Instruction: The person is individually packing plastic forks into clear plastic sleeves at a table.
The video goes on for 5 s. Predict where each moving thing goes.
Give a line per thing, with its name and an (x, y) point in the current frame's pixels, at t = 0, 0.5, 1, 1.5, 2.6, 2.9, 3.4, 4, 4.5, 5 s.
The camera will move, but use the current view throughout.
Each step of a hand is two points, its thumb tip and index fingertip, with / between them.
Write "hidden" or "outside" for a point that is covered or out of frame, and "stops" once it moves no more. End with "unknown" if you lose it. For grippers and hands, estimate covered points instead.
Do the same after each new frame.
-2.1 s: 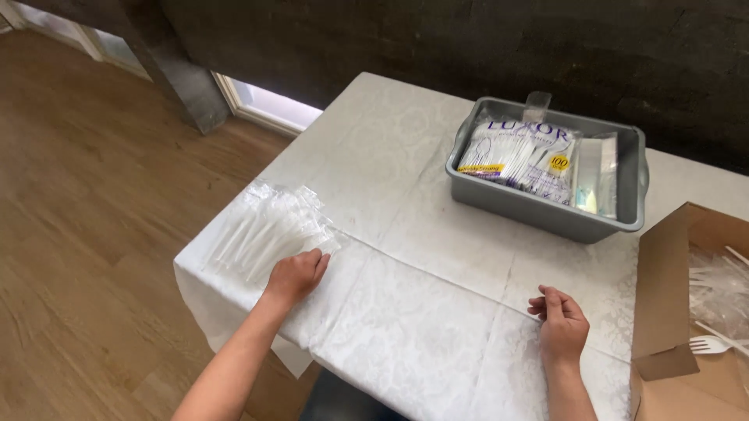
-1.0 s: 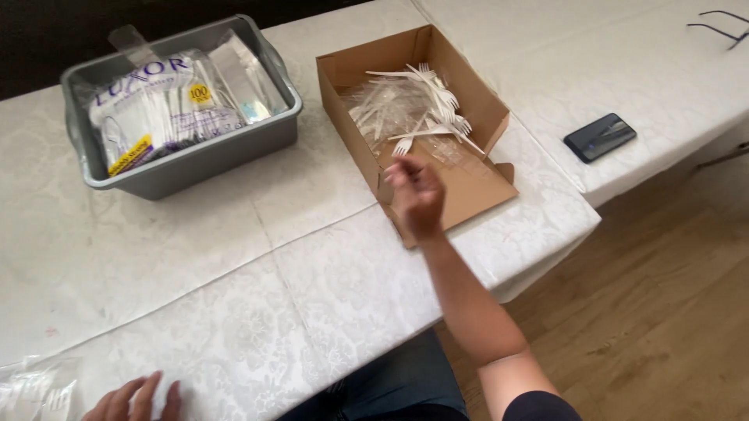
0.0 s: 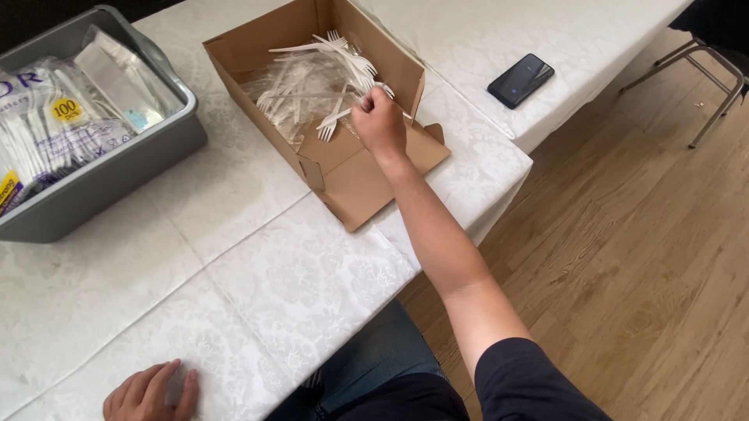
clear plastic sleeve: (372, 117) (230, 212) (131, 254) (136, 276) (121, 299) (145, 274) (125, 294) (87, 305) (160, 271) (123, 307)
left hand: (189, 368)/(176, 365) (197, 323)/(156, 294) (185, 253)/(194, 254) (136, 271)/(146, 257) (54, 290)/(90, 271) (162, 266)/(181, 246) (111, 277)/(137, 258) (38, 300)/(64, 276) (109, 277)/(175, 253) (160, 271)/(179, 252)
right hand: (359, 108)/(370, 113) (203, 221)/(197, 224) (200, 266)/(193, 237) (212, 269)/(224, 279) (218, 278)/(238, 287) (207, 268)/(220, 283) (208, 287)/(222, 297) (218, 284)/(229, 293) (213, 252)/(195, 243) (213, 269)/(203, 249)

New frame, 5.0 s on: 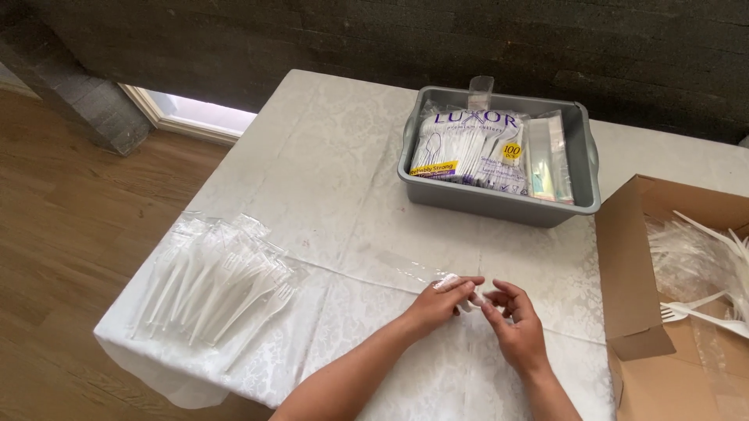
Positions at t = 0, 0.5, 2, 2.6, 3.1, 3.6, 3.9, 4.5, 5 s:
clear plastic sleeve: (427, 277) (444, 270) (424, 269) (429, 265) (435, 274) (432, 318) (441, 349) (462, 352) (457, 352)
white plastic fork: (702, 316) (702, 316) (702, 316) (706, 312) (702, 331) outside (719, 327) (506, 284) (558, 288)
left hand: (471, 283)/(484, 281) (476, 288)/(491, 286) (410, 236)/(427, 240) (427, 251)/(439, 251) (428, 249)/(441, 255) (440, 256)/(449, 257) (468, 285)/(476, 278) (486, 302)/(493, 304) (484, 296)/(485, 297)
right hand: (482, 309)/(487, 289) (477, 306)/(470, 315) (462, 338)/(472, 344) (680, 304)/(712, 294) (650, 317)/(658, 318) outside (659, 339)/(702, 335) (502, 295)/(499, 289) (550, 288)/(552, 273)

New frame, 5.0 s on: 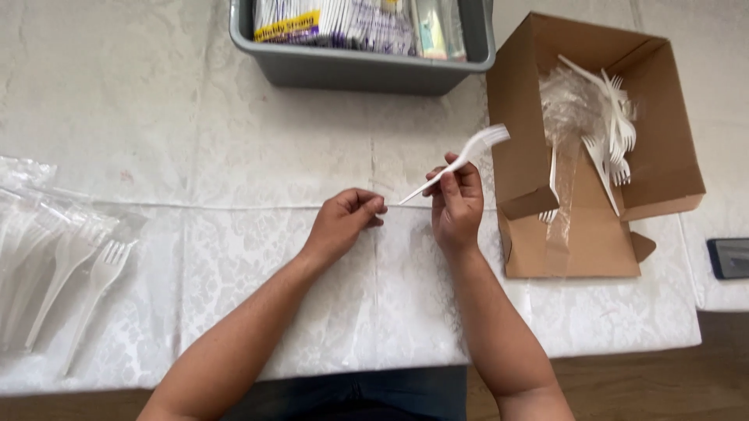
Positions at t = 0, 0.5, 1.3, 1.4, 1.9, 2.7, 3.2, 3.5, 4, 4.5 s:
clear plastic sleeve: (360, 263) (362, 257) (367, 261) (367, 261) (363, 264) (363, 209) (333, 190) (332, 200) (336, 185) (333, 187)
white plastic fork: (454, 166) (453, 172) (417, 187) (408, 195) (384, 218) (393, 192) (345, 186) (323, 200) (327, 182) (312, 179)
left hand: (381, 196)/(382, 195) (387, 206)/(388, 204) (392, 215)/(395, 210) (392, 215)/(395, 210) (390, 211)/(392, 207) (358, 194)/(368, 171) (365, 182)/(371, 171) (380, 191)/(381, 178) (351, 172)/(363, 167) (370, 179)/(379, 184)
right hand: (447, 171)/(448, 152) (446, 176)/(448, 167) (444, 175)/(452, 158) (435, 179)/(444, 162) (401, 197)/(411, 165) (434, 175)/(447, 169) (400, 189)/(410, 182) (386, 199)/(385, 192) (394, 197)/(389, 192) (372, 219)/(372, 196)

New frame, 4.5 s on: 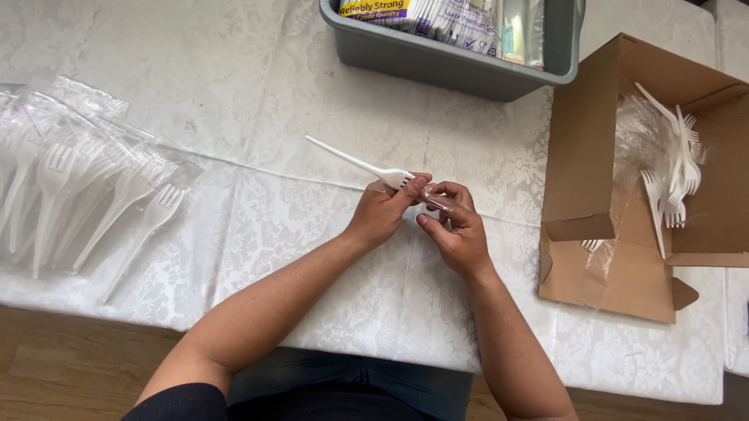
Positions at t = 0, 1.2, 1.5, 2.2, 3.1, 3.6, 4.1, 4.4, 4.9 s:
clear plastic sleeve: (386, 178) (500, 192) (475, 206) (395, 174) (400, 206) (408, 218) (408, 260) (407, 246) (402, 253)
white plastic fork: (366, 166) (462, 184) (440, 226) (404, 208) (412, 241) (411, 237) (403, 273) (399, 258) (396, 260)
left hand: (427, 176)/(432, 183) (386, 166)/(420, 164) (444, 237)/(448, 212) (406, 159)/(415, 157) (393, 152)/(409, 162) (391, 155)/(410, 148) (441, 215)/(444, 229) (428, 190)/(435, 215) (436, 208)/(438, 217)
right hand: (417, 216)/(422, 193) (534, 191)/(527, 192) (485, 191)/(480, 195) (405, 236)/(405, 231) (403, 234)/(408, 245) (401, 229)/(406, 239) (443, 198)/(444, 190) (449, 200)/(445, 191) (451, 193)/(437, 183)

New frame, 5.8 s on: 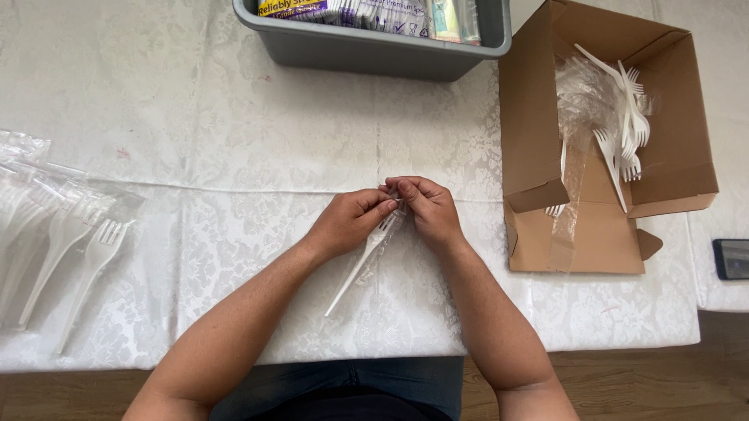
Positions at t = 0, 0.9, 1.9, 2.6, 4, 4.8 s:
clear plastic sleeve: (365, 255) (364, 258) (380, 257) (379, 249) (311, 251) (80, 251)
white plastic fork: (362, 261) (362, 263) (379, 265) (375, 255) (308, 257) (76, 260)
left hand: (393, 203)/(397, 206) (392, 202)/(396, 208) (394, 209)/(403, 215) (399, 205)/(396, 224) (353, 203)/(351, 220) (85, 206)/(58, 203)
right hand: (398, 178)/(385, 178) (420, 175)/(403, 167) (410, 203)/(412, 198) (400, 181)/(394, 182) (473, 146)/(451, 147) (425, 160)/(415, 153)

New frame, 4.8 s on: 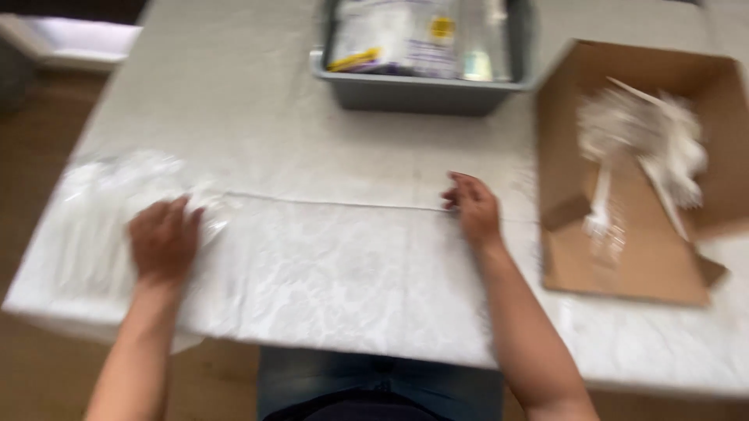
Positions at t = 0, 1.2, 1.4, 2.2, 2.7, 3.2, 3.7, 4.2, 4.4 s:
clear plastic sleeve: (193, 234) hidden hidden (192, 256) stops
white plastic fork: (190, 240) hidden hidden (189, 261) stops
clear plastic sleeve: (611, 228) (665, 240) (518, 236) (397, 206) (389, 204) (379, 174) (382, 189) (353, 192) (352, 191)
left hand: (199, 206)/(184, 202) (349, 253)/(350, 247) (403, 232)/(393, 176) (399, 185)/(406, 178) (377, 168)/(395, 164) (398, 181)/(415, 179) (388, 178)/(411, 182) (314, 143)/(339, 144) (305, 141)/(325, 137)
right hand: (458, 180)/(450, 175) (656, 266)/(681, 258) (516, 255)/(504, 235) (403, 229)/(403, 213) (403, 230)/(402, 222) (421, 210)/(415, 224) (413, 219)/(420, 244) (408, 225)/(419, 249) (406, 227)/(417, 250)

